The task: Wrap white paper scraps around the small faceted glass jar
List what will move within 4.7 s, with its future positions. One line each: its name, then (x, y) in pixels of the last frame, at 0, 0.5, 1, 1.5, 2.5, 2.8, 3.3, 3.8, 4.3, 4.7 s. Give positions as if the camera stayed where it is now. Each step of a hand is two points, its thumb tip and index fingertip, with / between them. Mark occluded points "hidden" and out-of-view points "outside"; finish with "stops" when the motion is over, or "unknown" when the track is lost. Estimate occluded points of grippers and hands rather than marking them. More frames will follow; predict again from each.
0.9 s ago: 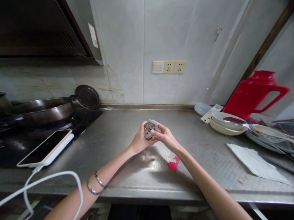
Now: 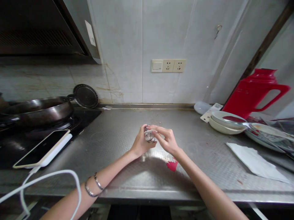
small faceted glass jar: (150, 135) (152, 136) (150, 134) (147, 132) (151, 136) (151, 133) (147, 131) (149, 130) (143, 126) (148, 130)
small white paper scrap: (149, 131) (151, 129) (150, 128) (150, 128) (148, 135) (157, 120) (146, 133) (153, 124) (147, 130) (151, 126)
left hand: (157, 143)/(149, 125) (156, 145)/(150, 126) (157, 142)/(149, 126) (156, 138)/(148, 128) (159, 144)/(153, 130) (160, 141)/(153, 132) (155, 138)/(151, 129) (157, 136)/(150, 129) (152, 132)/(147, 127) (156, 137)/(149, 128)
right hand: (153, 131)/(146, 129) (153, 129)/(147, 127) (155, 130)/(148, 127) (153, 130)/(147, 128) (152, 135)/(145, 136) (160, 123)/(156, 122) (152, 135)/(143, 132) (157, 126)/(153, 125) (152, 134)/(146, 132) (156, 130)/(151, 128)

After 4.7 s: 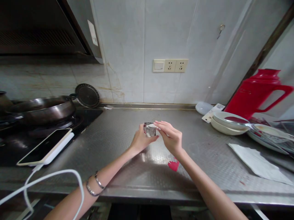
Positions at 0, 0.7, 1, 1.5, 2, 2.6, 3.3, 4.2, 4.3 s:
small white paper scrap: (153, 126) (145, 138) (162, 121) (154, 130) (157, 125) (156, 121) (149, 133) (155, 124) (152, 126)
left hand: (158, 136)/(150, 128) (153, 137)/(147, 126) (160, 139)/(150, 127) (159, 138)/(152, 126) (158, 145)/(151, 119) (161, 146)/(152, 125) (158, 139)/(149, 126) unknown
right hand: (158, 129)/(153, 127) (149, 138)/(143, 139) (165, 121)/(161, 122) (151, 135)/(150, 121) (156, 124)/(151, 125) (160, 123)/(156, 120) (155, 134)/(148, 133) (160, 128)/(153, 124) (158, 130)/(150, 126)

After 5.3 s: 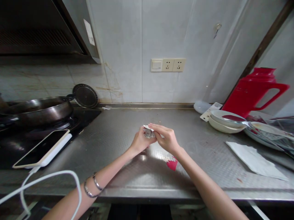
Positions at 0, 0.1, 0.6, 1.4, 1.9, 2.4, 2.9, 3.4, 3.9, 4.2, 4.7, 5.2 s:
small white paper scrap: (147, 127) (145, 131) (154, 125) (156, 120) (155, 121) (155, 120) (150, 126) (147, 128) (147, 134) (155, 120) (146, 129) (157, 120)
left hand: (158, 138)/(151, 130) (156, 137)/(151, 130) (155, 134)/(146, 126) (159, 143)/(145, 117) (158, 142)/(151, 122) (159, 141)/(149, 123) (156, 137)/(145, 122) (158, 144)/(153, 130) (157, 141)/(149, 126) (159, 141)/(150, 127) (155, 137)/(148, 126) (158, 138)/(149, 124)
right hand: (156, 130)/(148, 127) (154, 134)/(144, 131) (157, 125)/(154, 127) (154, 125)/(151, 124) (155, 122)/(152, 127) (159, 122)/(156, 126) (155, 127)/(151, 131) (154, 131)/(145, 129) (153, 133)/(144, 134) (158, 124)/(154, 122) (155, 133)/(146, 128) (160, 122)/(156, 122)

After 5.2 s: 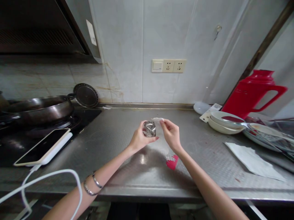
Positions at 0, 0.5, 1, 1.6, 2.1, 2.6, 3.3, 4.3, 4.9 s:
small white paper scrap: (158, 120) (153, 120) (154, 119) (158, 119) (155, 123) (159, 118) (155, 124) (148, 130) (150, 125)
right hand: (160, 122)/(156, 122) (150, 132)/(149, 122) (156, 122)/(150, 124) (159, 121)/(157, 124) (157, 125)/(155, 129) (161, 122)/(158, 122) (157, 125)/(155, 127) (156, 131)/(147, 129) (157, 129)/(149, 129)

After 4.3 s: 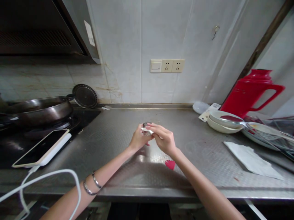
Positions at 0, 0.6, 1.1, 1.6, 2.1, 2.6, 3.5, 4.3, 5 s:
small faceted glass jar: (147, 130) (146, 128) (150, 132) (148, 130) (148, 131) (144, 128) (149, 135) (152, 142) (146, 129)
small white paper scrap: (147, 130) (148, 125) (149, 127) (156, 120) (153, 124) (148, 125) (152, 142) (154, 130) (155, 124)
left hand: (155, 135)/(148, 127) (155, 133)/(147, 125) (156, 140)/(150, 129) (156, 138)/(148, 125) (156, 140)/(146, 126) (153, 136)/(150, 128) (144, 126)/(155, 138) (147, 129)/(161, 139) (142, 121)/(152, 126)
right hand: (155, 131)/(146, 129) (155, 129)/(148, 129) (156, 128)/(149, 126) (159, 123)/(155, 123) (152, 126)/(150, 126) (151, 130)/(147, 127) (159, 150)/(150, 147) (159, 133)/(154, 132) (158, 130)/(154, 125)

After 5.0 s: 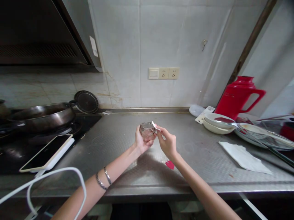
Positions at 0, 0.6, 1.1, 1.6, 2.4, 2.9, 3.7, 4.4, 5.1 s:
small white paper scrap: (155, 126) (147, 133) (147, 129) (156, 123) (161, 128) (161, 127) (154, 122) (149, 129) (149, 124)
right hand: (158, 132)/(155, 127) (152, 141)/(145, 136) (154, 135)/(145, 131) (160, 125)/(157, 125) (164, 125)/(164, 125) (164, 124)/(163, 124) (158, 123)/(155, 123) (155, 136)/(148, 130) (156, 130)/(147, 123)

